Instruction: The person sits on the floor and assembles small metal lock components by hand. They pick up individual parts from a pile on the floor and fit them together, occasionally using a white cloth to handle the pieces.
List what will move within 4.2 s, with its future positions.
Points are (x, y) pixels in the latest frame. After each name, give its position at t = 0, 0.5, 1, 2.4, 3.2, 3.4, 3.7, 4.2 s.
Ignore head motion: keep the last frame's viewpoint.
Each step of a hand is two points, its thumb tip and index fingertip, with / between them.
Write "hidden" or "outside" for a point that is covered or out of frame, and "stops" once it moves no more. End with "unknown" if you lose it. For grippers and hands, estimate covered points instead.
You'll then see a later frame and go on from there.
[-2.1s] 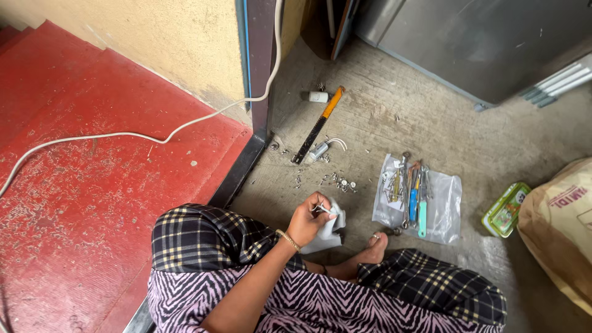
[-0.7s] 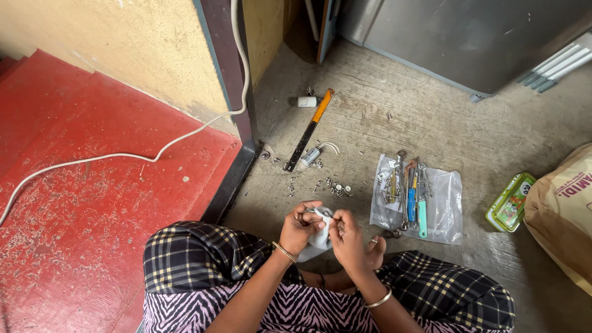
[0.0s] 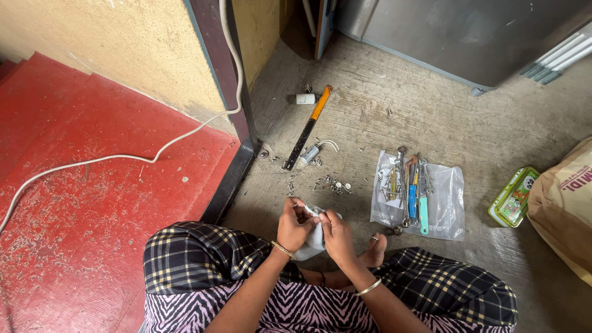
small metal screw: hidden hidden hidden (327, 231) (319, 222) (321, 219) (319, 216) (315, 218)
left hand: (317, 218)/(304, 206) (304, 221)/(310, 204) (312, 219)/(311, 206) (324, 240)/(318, 216) (308, 227)/(290, 206) (312, 227)/(294, 206) (310, 223)/(294, 201) (313, 223)/(302, 197)
right hand: (321, 216)/(323, 221) (356, 202)/(358, 208) (333, 194)/(332, 187) (329, 232)/(345, 228) (321, 222)/(327, 215) (321, 217)/(326, 214) (320, 215)/(326, 211) (318, 218)/(328, 208)

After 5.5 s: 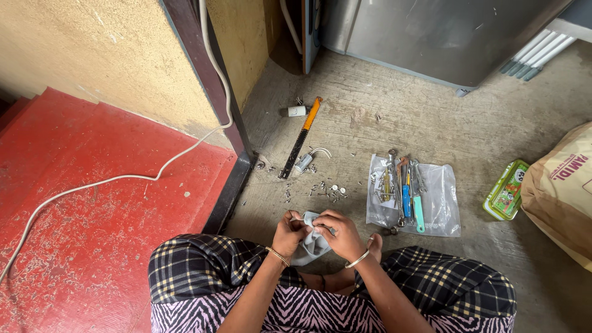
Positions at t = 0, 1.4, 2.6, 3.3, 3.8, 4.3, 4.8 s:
grey capacitor with white wires: (303, 162) (303, 162) (303, 163) (352, 135) (353, 141) stops
pile of small metal screws: (327, 191) (327, 191) (327, 191) (327, 191) (327, 191) (311, 183) (318, 184)
left hand: (308, 227)/(301, 218) (311, 223)/(301, 209) (322, 229)/(323, 223) (317, 224)/(322, 226) (320, 223)/(322, 228) (324, 235)/(325, 230) (320, 224)/(320, 234)
right hand: (315, 230)/(315, 224) (370, 188)/(376, 191) (317, 157)/(308, 152) (343, 146)/(335, 133) (301, 171)/(300, 170) (267, 194)/(269, 189) (326, 172)/(315, 165)

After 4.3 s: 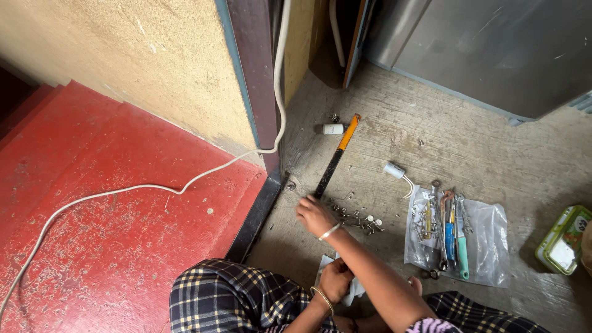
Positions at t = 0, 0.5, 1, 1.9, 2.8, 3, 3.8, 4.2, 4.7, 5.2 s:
white cloth: (346, 285) (356, 273) (351, 274) (351, 272) (348, 279) stops
pile of small metal screws: (348, 216) (356, 219) (362, 225) stops
left hand: (354, 270)/(355, 264) (354, 260)/(352, 271) (344, 254)/(343, 266) (344, 258)/(344, 264) (345, 256)/(347, 253) (345, 256)/(345, 252) (346, 256)/(347, 255) (347, 258)/(348, 253) (346, 255)/(351, 249) (346, 255)/(345, 258)
right hand: (297, 219)/(299, 214) (360, 202)/(350, 193) (389, 220)/(377, 207) (363, 216)/(361, 217) (355, 258)/(353, 255) (351, 256)/(351, 253) (353, 255)/(352, 251) (352, 256)/(351, 251) (352, 256)/(352, 250) (354, 264)/(353, 258)

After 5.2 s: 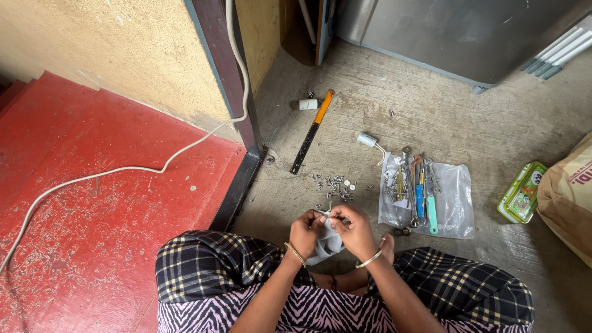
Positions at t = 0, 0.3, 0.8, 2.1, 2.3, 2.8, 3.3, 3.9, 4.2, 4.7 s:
left hand: (323, 218)/(323, 221) (326, 219)/(323, 220) (328, 225)/(326, 223) (321, 217)/(306, 197) (321, 220)/(304, 195) (322, 223)/(303, 193) (319, 226)/(303, 198) (326, 222)/(314, 202) (323, 219)/(312, 205) (320, 217)/(308, 209)

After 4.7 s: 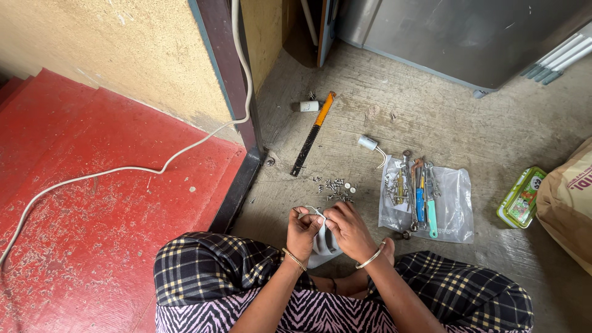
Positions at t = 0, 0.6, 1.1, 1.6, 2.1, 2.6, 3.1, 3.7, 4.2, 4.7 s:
left hand: (320, 219)/(309, 211) (324, 229)/(322, 204) (322, 222)/(322, 203) (332, 224)/(335, 212) (327, 233)/(328, 211) (317, 227)/(306, 209) (320, 224)/(309, 207) (319, 225)/(301, 202) (321, 226)/(303, 202) (323, 226)/(310, 201)
right hand: (327, 222)/(328, 216) (329, 221)/(328, 228) (330, 225)/(326, 218) (334, 231)/(332, 220) (377, 196)/(375, 198) (360, 188)/(359, 185) (329, 223)/(326, 218) (327, 221)/(334, 216) (333, 214)/(339, 208) (331, 224)/(336, 218)

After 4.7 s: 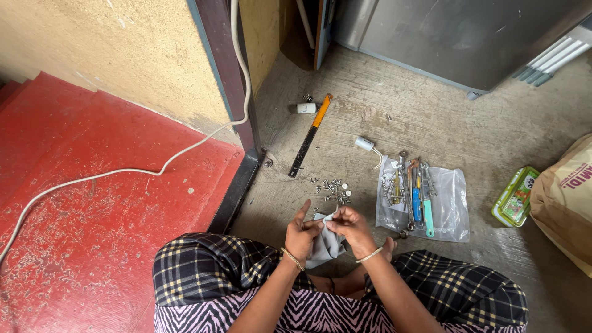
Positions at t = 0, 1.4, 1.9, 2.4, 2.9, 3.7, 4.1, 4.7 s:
white cloth: (325, 240) (326, 240) (324, 241) (322, 242) (327, 241) (322, 238) stops
left hand: (321, 226)/(308, 202) (322, 219)/(313, 200) (323, 222)/(313, 210) (326, 222)/(320, 210) (317, 233)/(312, 217) (311, 216)/(312, 216) (314, 214)/(309, 204) (315, 217)/(295, 200)
right hand: (329, 224)/(334, 218) (334, 221)/(335, 212) (328, 225)/(331, 219) (331, 216)/(335, 222) (379, 185)/(387, 182) (331, 195)/(333, 192) (318, 221)/(319, 216) (322, 214)/(322, 211)

